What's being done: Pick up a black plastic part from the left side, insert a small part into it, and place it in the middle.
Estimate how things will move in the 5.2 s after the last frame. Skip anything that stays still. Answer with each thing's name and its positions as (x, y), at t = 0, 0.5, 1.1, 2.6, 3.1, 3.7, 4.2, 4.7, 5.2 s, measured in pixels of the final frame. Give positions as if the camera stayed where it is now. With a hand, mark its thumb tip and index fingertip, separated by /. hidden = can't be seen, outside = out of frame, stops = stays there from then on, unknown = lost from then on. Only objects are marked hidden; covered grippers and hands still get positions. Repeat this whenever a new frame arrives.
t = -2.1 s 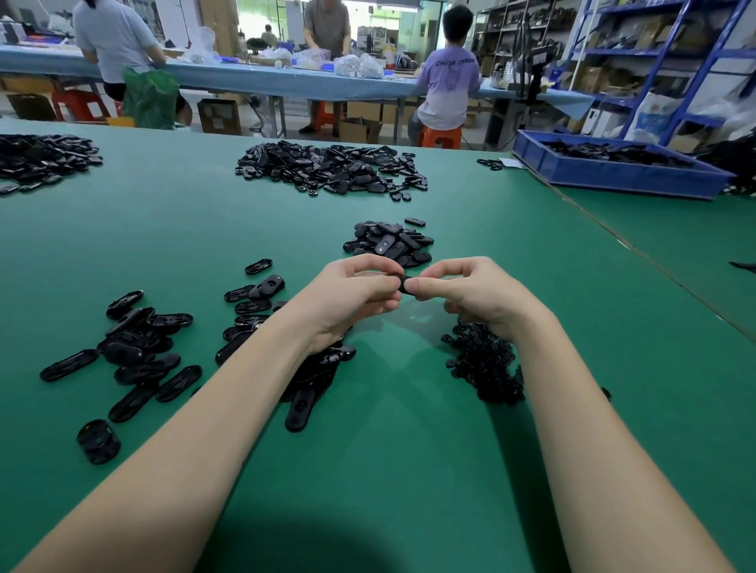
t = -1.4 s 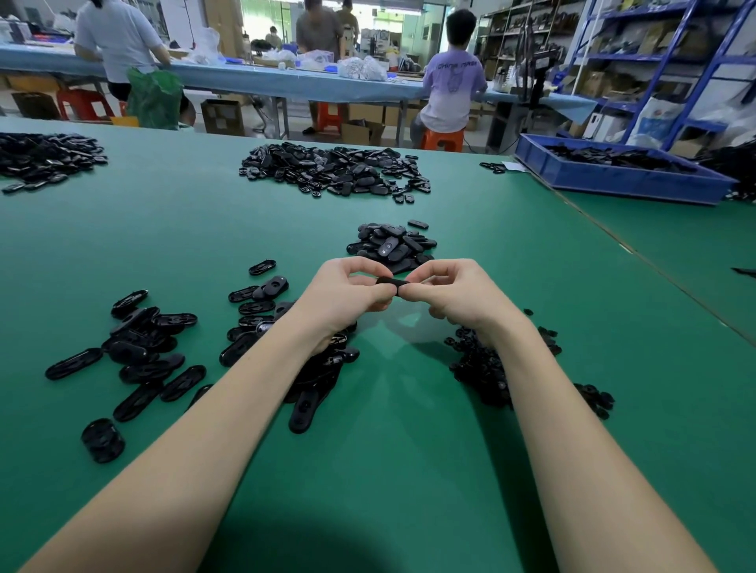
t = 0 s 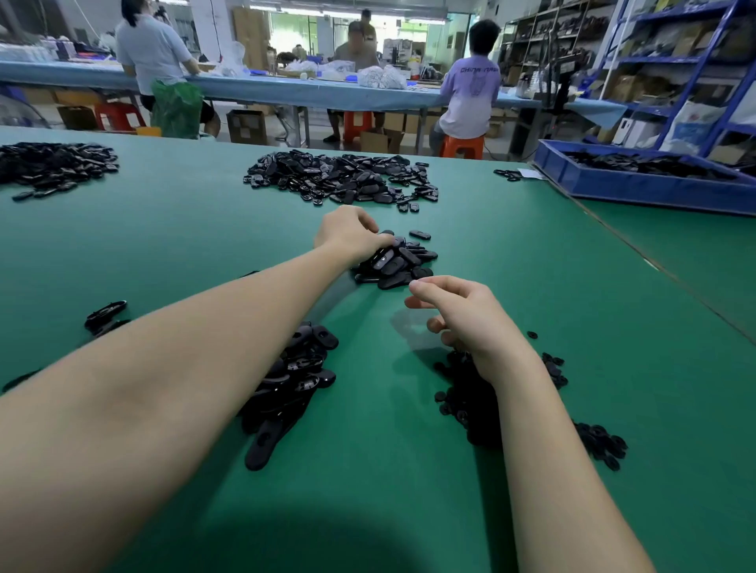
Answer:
black oval plastic part: hidden hidden (340, 330) (384, 291) (389, 298) (380, 291) (377, 289) (399, 284) (401, 252)
left hand: (401, 233)/(379, 233) (359, 300)/(360, 299) (348, 343)/(347, 331) (375, 295)/(389, 281) (379, 300)/(399, 286) (375, 298)/(375, 284) (378, 304)/(375, 287) (399, 293)/(395, 279) (402, 248)/(398, 245)
right hand: (412, 281)/(411, 289) (391, 293)/(390, 301) (377, 309)/(380, 318) (390, 307)/(396, 295) (390, 308)/(406, 291) (380, 289)/(388, 294) (385, 297)/(395, 300) (418, 276)/(427, 287) (433, 268)/(430, 285)

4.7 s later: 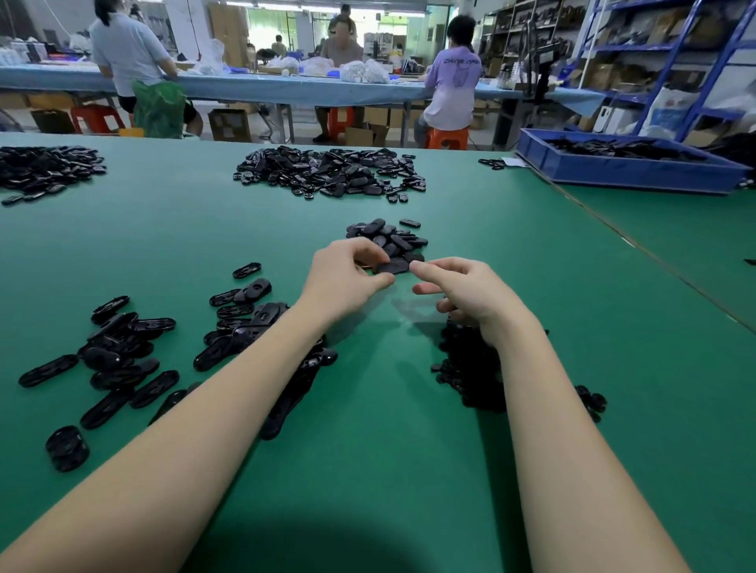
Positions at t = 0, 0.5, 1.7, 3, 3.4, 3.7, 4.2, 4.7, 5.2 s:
black oval plastic part: (392, 267) (392, 239) hidden hidden hidden hidden hidden hidden hidden
black oval plastic part: (325, 357) (325, 357) (322, 356) (377, 315) (379, 325) (367, 326) (359, 319) (361, 302) (357, 303)
small black insert: hidden hidden hidden hidden hidden (384, 320) (369, 310) (358, 315) (347, 321)
left hand: (392, 275)/(389, 262) (393, 235)/(390, 232) (362, 275)/(367, 285) (374, 321)/(377, 310) (376, 334)/(372, 322) (363, 337)/(369, 318) (354, 334)/(357, 312) (363, 317)/(361, 296) (364, 321)/(359, 298)
right hand: (410, 258)/(419, 269) (424, 250)/(422, 266) (334, 354)/(334, 347) (428, 372)/(430, 356) (418, 353)/(426, 342) (386, 324)/(395, 321) (369, 316)/(377, 312) (365, 295)/(376, 291) (358, 302)/(371, 297)

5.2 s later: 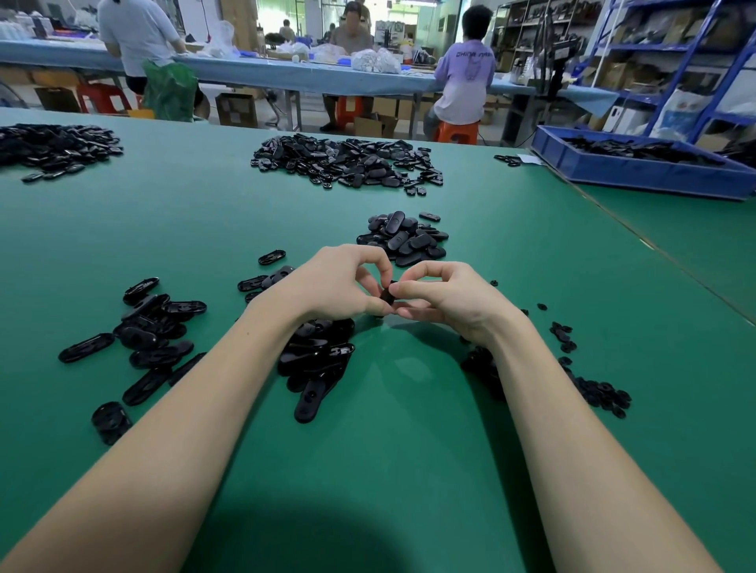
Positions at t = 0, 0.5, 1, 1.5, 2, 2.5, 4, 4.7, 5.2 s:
black oval plastic part: (387, 294) (373, 279) (371, 279) (392, 278) (405, 278) (407, 277) (402, 274) (399, 278) (414, 249)
small black insert: (376, 311) (365, 315) (374, 316) (411, 268) (418, 272) (415, 273) hidden hidden hidden
left hand: (394, 311)/(390, 289) (379, 289)/(379, 271) (364, 277)/(376, 267) (379, 281)/(390, 269) (393, 291)/(402, 273) (400, 291)/(410, 271) (398, 285)/(408, 274) (400, 288)/(405, 277) (419, 257)/(411, 246)
right hand: (388, 293)/(402, 288) (377, 318)/(379, 315) (375, 309)/(377, 304) (410, 276)/(414, 271) (416, 281)/(418, 276) (417, 279)/(421, 275) (403, 275)/(410, 275) (406, 283)/(418, 285) (439, 260)/(444, 266)

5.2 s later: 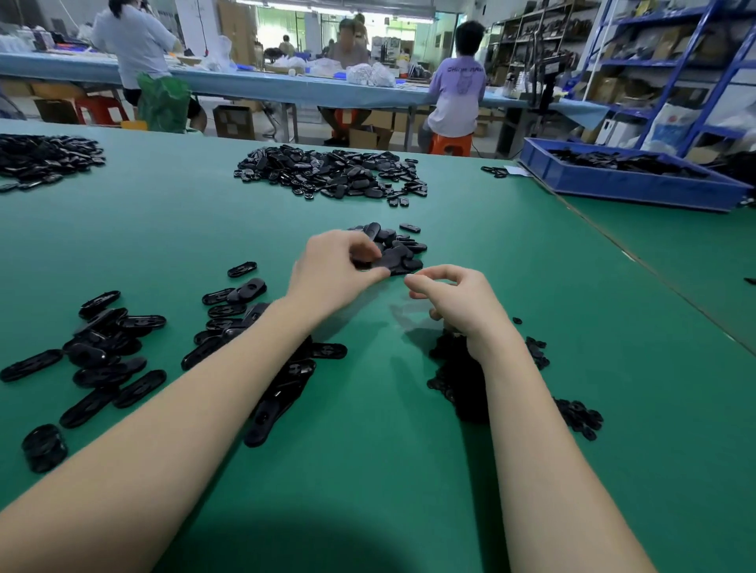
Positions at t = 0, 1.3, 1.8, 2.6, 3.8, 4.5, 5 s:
black oval plastic part: (327, 351) (370, 318) (382, 310) (379, 301) (395, 298) (382, 296) (379, 290)
left hand: (389, 269)/(381, 258) (373, 281)/(376, 287) (378, 311)/(384, 297) (373, 294)/(380, 288) (387, 304)/(393, 296) (382, 305)/(391, 296) (378, 301)/(385, 292)
right hand: (408, 273)/(414, 279) (379, 323)/(382, 315) (427, 346)/(426, 338) (417, 320)/(417, 317) (405, 299)/(408, 297) (386, 302)/(397, 300) (389, 298)/(397, 300)

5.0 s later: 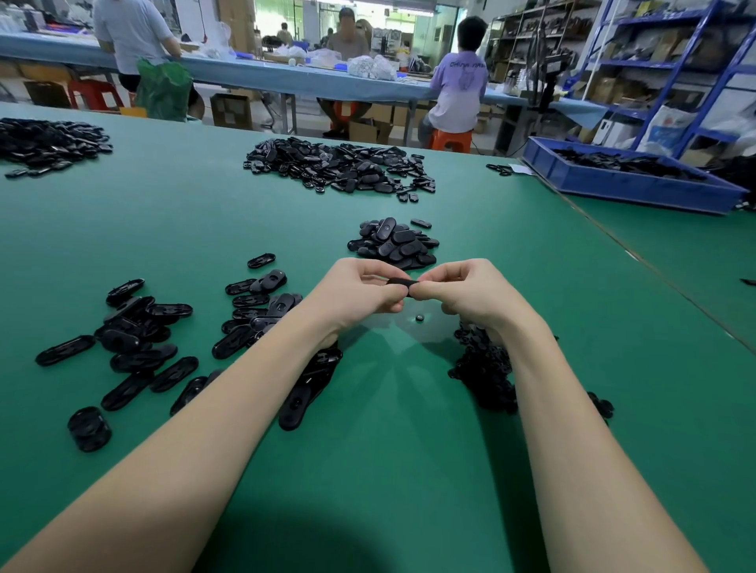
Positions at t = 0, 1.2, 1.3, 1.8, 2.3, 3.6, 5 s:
black oval plastic part: (402, 284) (387, 289) (389, 276) (401, 227) hidden hidden hidden
black oval plastic part: hidden hidden hidden hidden hidden (332, 355) (408, 284)
left hand: (401, 293)/(408, 285) (389, 298)/(382, 286) (390, 286)/(383, 274) (407, 220)/(399, 217) (403, 226)/(399, 225) (388, 264)/(394, 268) (400, 286)/(407, 278)
right hand: (411, 291)/(420, 293) (453, 327)/(454, 323) (443, 313)/(442, 314) (413, 308)/(416, 311) (410, 303)/(411, 311) (343, 354)/(333, 343) (455, 337)/(457, 329)

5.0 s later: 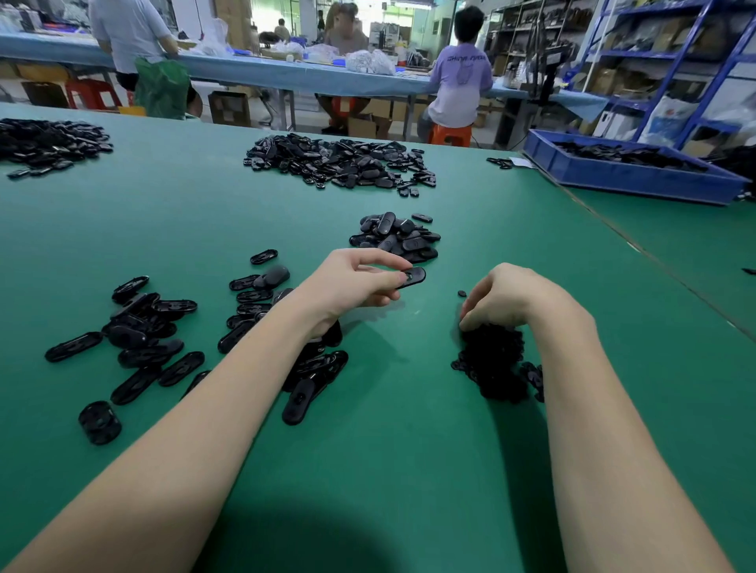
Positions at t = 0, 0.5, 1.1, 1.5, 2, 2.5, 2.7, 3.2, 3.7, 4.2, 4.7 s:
black oval plastic part: (410, 278) (411, 285) (363, 288) (406, 285) (410, 278) (413, 279) (413, 280) (409, 280) (405, 272) stops
left hand: (403, 279)/(409, 271) (396, 289)/(408, 272) (360, 292)/(364, 281) (404, 284)/(405, 277) (401, 288)/(409, 273) (406, 289)/(413, 274) (408, 288)/(417, 275) (404, 274)/(417, 279) (405, 288)/(416, 276) (403, 289)/(410, 280) (397, 283)/(395, 273)
right hand: (458, 329)/(460, 321) (429, 286)/(429, 281) (428, 297)/(427, 293) (424, 289)/(423, 283) (423, 285)/(424, 276) (421, 277)/(422, 276) (419, 280)/(421, 278) (416, 279)/(427, 274) (409, 273)/(413, 277) (412, 283)/(419, 288) (414, 273)/(417, 275)

